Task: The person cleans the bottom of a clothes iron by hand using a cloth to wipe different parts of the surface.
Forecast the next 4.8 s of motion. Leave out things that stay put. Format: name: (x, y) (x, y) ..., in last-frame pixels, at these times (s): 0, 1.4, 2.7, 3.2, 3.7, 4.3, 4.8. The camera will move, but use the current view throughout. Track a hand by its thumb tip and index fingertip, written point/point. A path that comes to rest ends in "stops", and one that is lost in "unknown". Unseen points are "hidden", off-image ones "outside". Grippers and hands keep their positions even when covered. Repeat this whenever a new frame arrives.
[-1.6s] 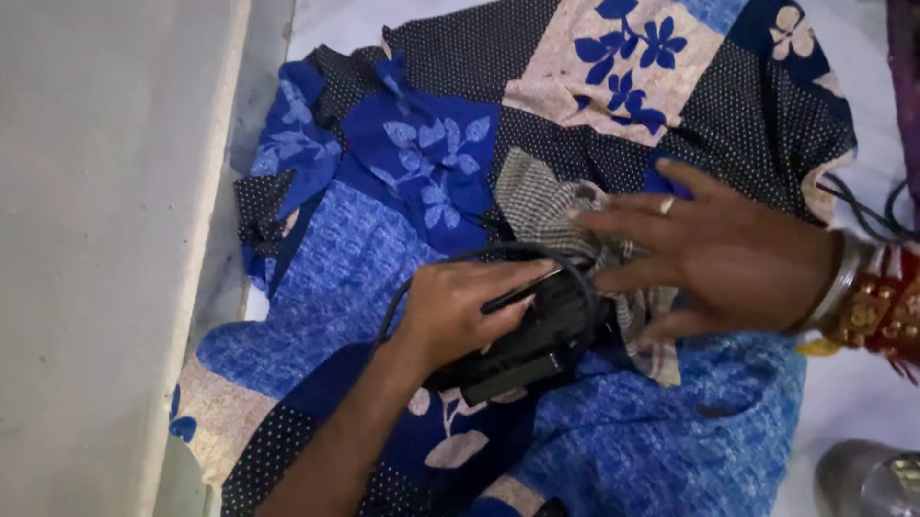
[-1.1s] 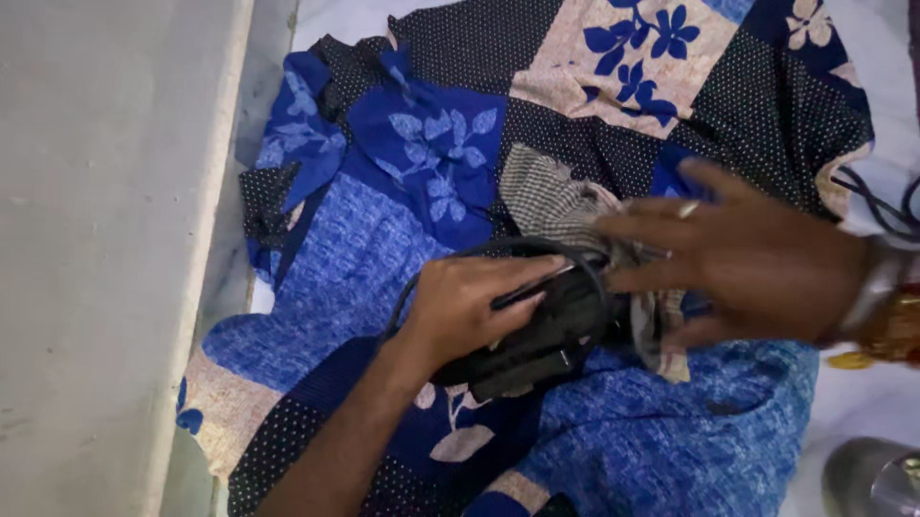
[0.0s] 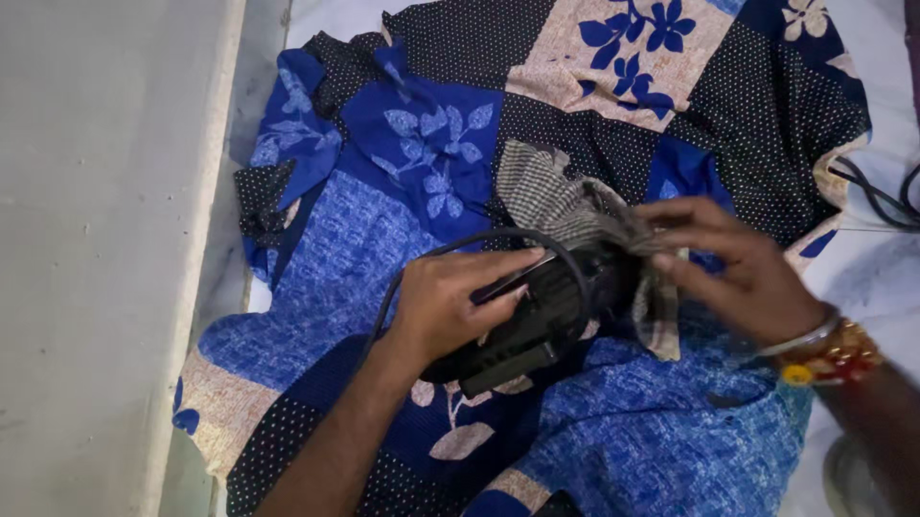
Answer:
black clothes iron: (532, 320) (522, 314) (513, 326) (512, 326) (521, 320) (532, 261) (549, 252)
grey checked cloth: (582, 223) (577, 210) (576, 216) (576, 222) (575, 215) (626, 175) (624, 152)
left hand: (518, 291)/(533, 254) (508, 289)/(516, 250) (514, 290)/(522, 248) (513, 291)/(523, 252) (516, 287)/(526, 248) (533, 201)/(525, 165) (550, 187)/(546, 163)
right hand: (654, 274)/(639, 256) (619, 251)/(613, 238) (619, 310)/(587, 261) (613, 310)/(586, 273) (616, 298)/(600, 263) (662, 184)/(644, 181) (610, 199)/(585, 181)

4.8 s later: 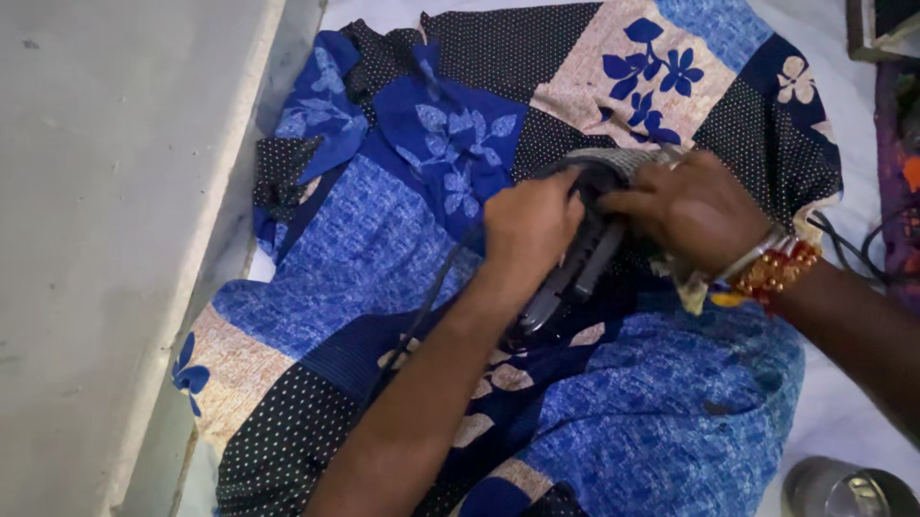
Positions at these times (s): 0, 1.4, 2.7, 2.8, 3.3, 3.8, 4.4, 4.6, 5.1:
black clothes iron: (569, 256) (601, 261) (604, 268) (603, 271) (550, 252) (509, 230) (504, 213) (504, 210) (512, 217)
grey checked cloth: (647, 175) (660, 174) (654, 178) (657, 182) (638, 169) (597, 176) (588, 175) (586, 198) (587, 228)
left hand: (580, 195)/(578, 174) (613, 211)/(616, 189) (621, 220)/(620, 200) (624, 221)/(623, 202) (542, 212)/(549, 185) (506, 209)/(512, 183) (498, 196)/(502, 179) (494, 191)/(498, 173) (503, 198)/(506, 180)
right hand: (632, 214)/(610, 195) (675, 246)/(641, 224) (669, 248)/(639, 233) (671, 251)/(647, 235) (625, 225)/(597, 204) (599, 217)/(564, 210) (592, 228)/(568, 217) (576, 240)/(560, 221) (546, 252)/(540, 241)

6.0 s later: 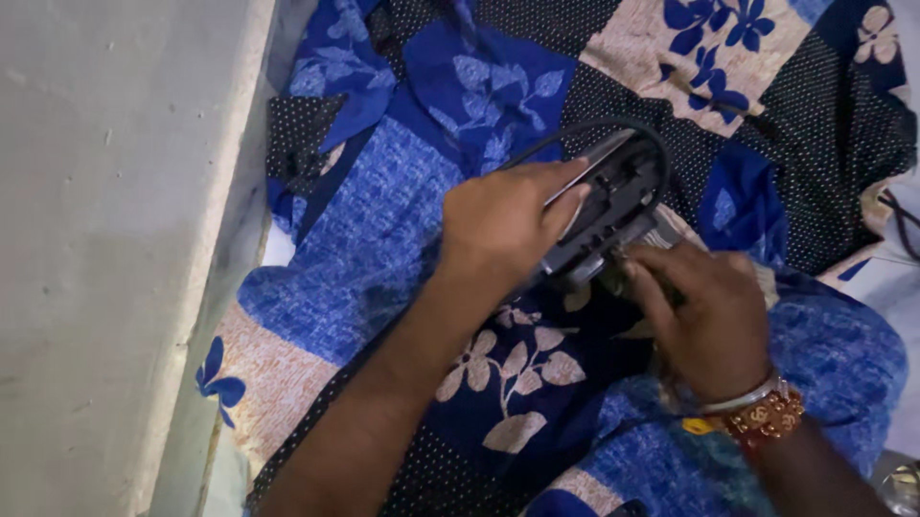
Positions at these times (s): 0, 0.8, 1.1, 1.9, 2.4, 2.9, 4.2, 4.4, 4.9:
grey checked cloth: (670, 241) (644, 248) (685, 257) (647, 267) (642, 268) (656, 267) (649, 327) stops
left hand: (585, 188)/(583, 163) (587, 184)/(583, 157) (589, 181)/(586, 155) (580, 180)/(577, 157) (577, 182)/(576, 156) (576, 181)/(575, 158) (569, 179)/(582, 141) stops
right hand: (642, 262)/(642, 249) (635, 241)/(633, 233) (602, 266)/(601, 255) (641, 241)/(622, 222) (633, 232)/(620, 210) (694, 217)/(688, 189) (574, 335)/(536, 284) (573, 328)/(549, 270) (570, 337)/(539, 278)

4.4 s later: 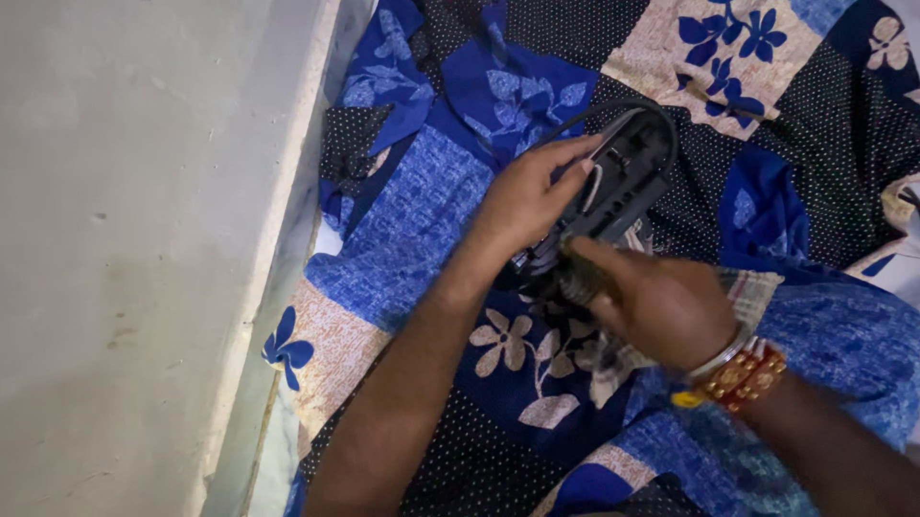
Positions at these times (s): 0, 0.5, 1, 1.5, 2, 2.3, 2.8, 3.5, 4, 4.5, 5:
black clothes iron: (598, 197) (600, 197) (604, 202) (606, 204) (597, 203) (600, 202) (605, 204) (612, 210) (617, 200) (595, 194) (596, 196)
grey checked cloth: (658, 294) (664, 295) (657, 295) (674, 305) (671, 299) (661, 307) (689, 306) (687, 331) (692, 324) (680, 313) (679, 295)
left hand: (583, 167)/(593, 137) (584, 167)/(596, 135) (594, 174)/(602, 144) (599, 172)/(608, 139) (593, 175)/(604, 139) (592, 178)/(601, 147) (592, 179)/(602, 148) (596, 181)/(602, 153) (597, 180)/(601, 153) (579, 162)/(581, 138) (579, 170)/(579, 143)
right hand: (590, 300)/(567, 247) (587, 310)/(559, 257) (588, 302)/(579, 246) (561, 330)/(522, 281) (556, 347)/(503, 298) (597, 357)/(580, 283) (581, 296)/(571, 231) (561, 323)/(577, 244) (565, 319)/(587, 230) (598, 347)/(611, 261) (609, 300)/(581, 240)

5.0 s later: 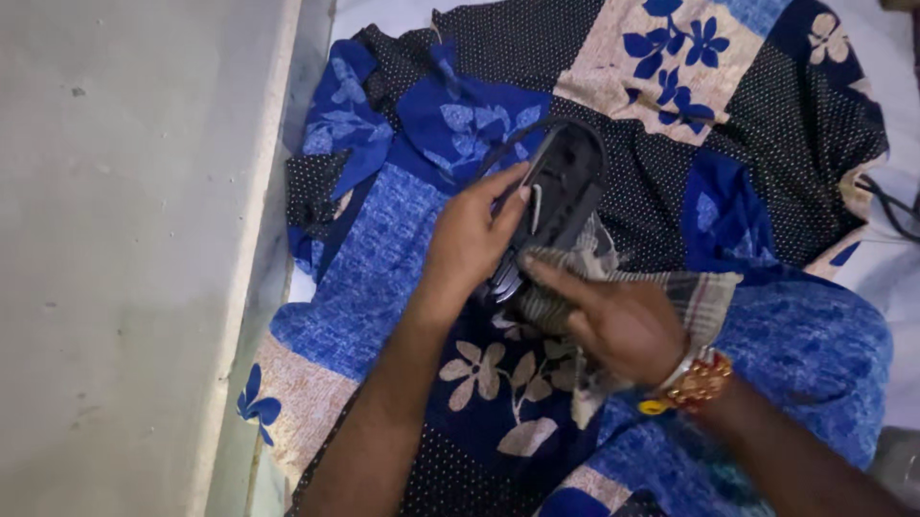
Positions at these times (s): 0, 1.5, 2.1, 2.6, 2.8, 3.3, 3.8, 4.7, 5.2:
black clothes iron: (546, 215) (557, 215) (561, 217) (568, 225) (568, 231) (571, 234) (577, 239) (547, 236) (543, 250)
grey checked cloth: (640, 302) (636, 280) (642, 274) (645, 281) (650, 286) (648, 305) (654, 297) (622, 264) (617, 294)
left hand: (525, 193)/(524, 166) (529, 195)/(528, 170) (532, 198)/(537, 174) (536, 194)/(544, 180) (555, 213)/(552, 181) (560, 219)/(558, 189) (562, 224)/(562, 193) (542, 201)/(552, 188) (548, 203)/(555, 191)
right hand: (575, 313)/(540, 258) (614, 227)/(586, 179) (622, 226)/(580, 180) (631, 233)/(586, 197) (633, 237)/(579, 198) (629, 260)/(575, 234) (639, 249)/(586, 226) (594, 242)/(573, 223) (568, 280)/(553, 236)

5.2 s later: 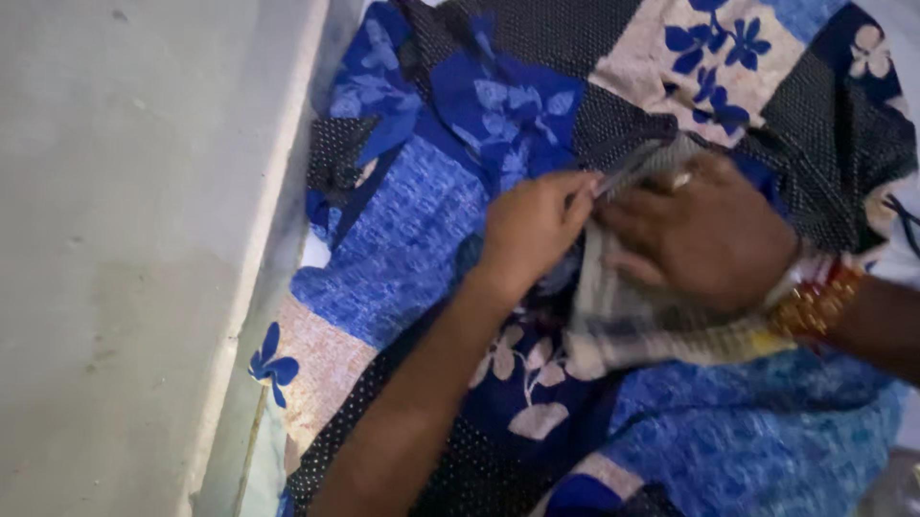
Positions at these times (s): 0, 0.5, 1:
black clothes iron: (578, 237) (583, 219) (591, 198)
grey checked cloth: (654, 287) (657, 267) (646, 260)
right hand: (606, 269)/(591, 224) (585, 287)/(588, 226) (583, 279)/(588, 220)

